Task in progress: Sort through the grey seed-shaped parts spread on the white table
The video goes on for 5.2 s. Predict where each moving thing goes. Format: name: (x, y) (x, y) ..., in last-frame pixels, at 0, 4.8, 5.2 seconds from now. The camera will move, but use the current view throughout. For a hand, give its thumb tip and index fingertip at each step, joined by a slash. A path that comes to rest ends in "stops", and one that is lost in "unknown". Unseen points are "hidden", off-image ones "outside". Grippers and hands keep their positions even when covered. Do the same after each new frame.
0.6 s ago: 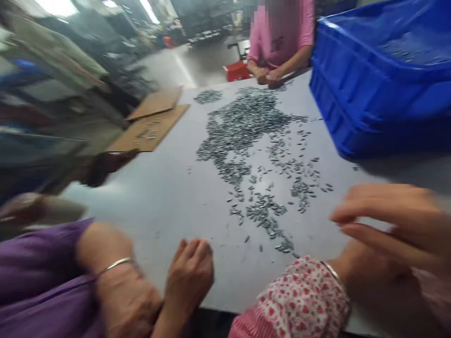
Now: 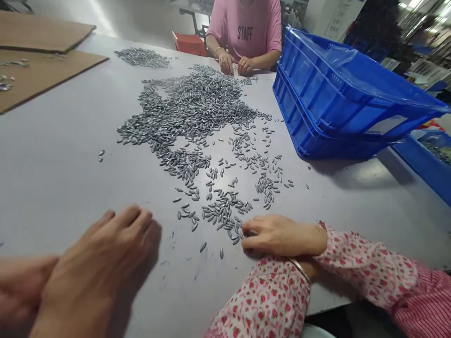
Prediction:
handful of grey seed-shaped parts: hidden (255, 149) (285, 186)
left hand: (139, 239)/(147, 247) (334, 268)/(340, 264) (340, 278)/(345, 278)
right hand: (254, 244)/(250, 247) (253, 158)/(248, 154) (277, 177)/(276, 174)

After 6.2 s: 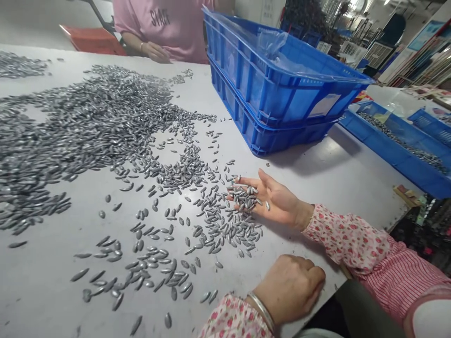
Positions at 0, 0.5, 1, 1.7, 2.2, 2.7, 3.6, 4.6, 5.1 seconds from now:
handful of grey seed-shaped parts: (245, 198) (254, 187) (234, 217) (232, 227) (227, 222) (233, 229) (238, 224) (240, 220) (240, 219)
right hand: (256, 171)/(236, 182) (256, 165)/(246, 175) (248, 202)/(248, 201) (243, 229)/(243, 236) (213, 211)/(205, 214) (252, 217)/(242, 226) (255, 206)/(253, 208) (258, 209)/(249, 208) (267, 214)/(262, 205)

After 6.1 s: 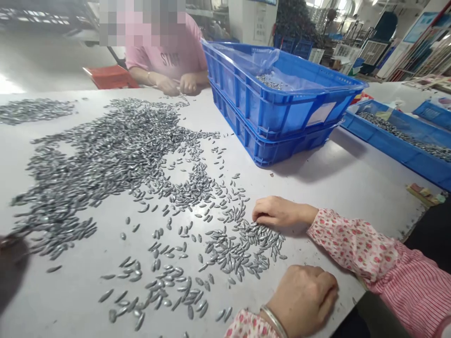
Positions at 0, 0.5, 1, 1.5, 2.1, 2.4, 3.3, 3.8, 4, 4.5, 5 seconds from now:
handful of grey seed-shaped parts: (247, 242) (249, 247) (231, 242) (235, 237) (237, 239) (240, 238) (238, 240) (229, 251) (239, 255) (258, 242) (260, 246)
right hand: (257, 222)/(256, 224) (215, 200)/(205, 179) (201, 233)/(192, 241) (251, 214)/(235, 219) (255, 245)/(246, 244) (251, 230)/(248, 235) (257, 199)/(243, 201) (235, 281)/(216, 264) (240, 271)/(241, 273) (250, 210)/(243, 212) (271, 250)/(245, 244)

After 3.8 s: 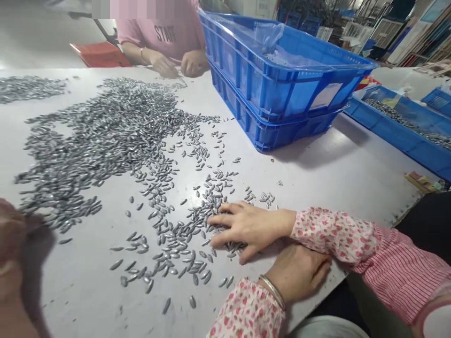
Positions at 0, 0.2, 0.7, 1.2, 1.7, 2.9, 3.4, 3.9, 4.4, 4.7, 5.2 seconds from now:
handful of grey seed-shaped parts: (229, 230) (239, 234) (258, 221) (259, 226) (249, 223) (248, 220) (218, 234) (242, 227) (243, 226) (247, 220) (247, 220)
right hand: (235, 255)/(217, 240) (240, 247)/(241, 248) (250, 192)/(243, 193) (270, 229)/(245, 222) (245, 205)/(239, 208) (255, 181)/(244, 174) (204, 232)/(198, 232) (245, 199)/(236, 203) (267, 203)/(240, 202) (262, 195)/(245, 194) (268, 187)/(264, 187)

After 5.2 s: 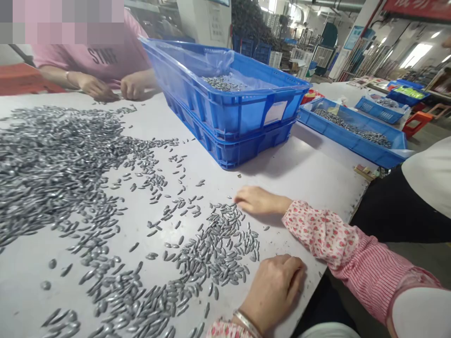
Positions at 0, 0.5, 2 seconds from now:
handful of grey seed-shaped parts: (222, 244) (222, 244) (183, 282)
left hand: (299, 273)/(301, 277) (300, 274)/(302, 276) (312, 288)/(305, 282)
right hand: (238, 207)/(234, 207) (229, 207)/(219, 205) (185, 309)/(169, 279)

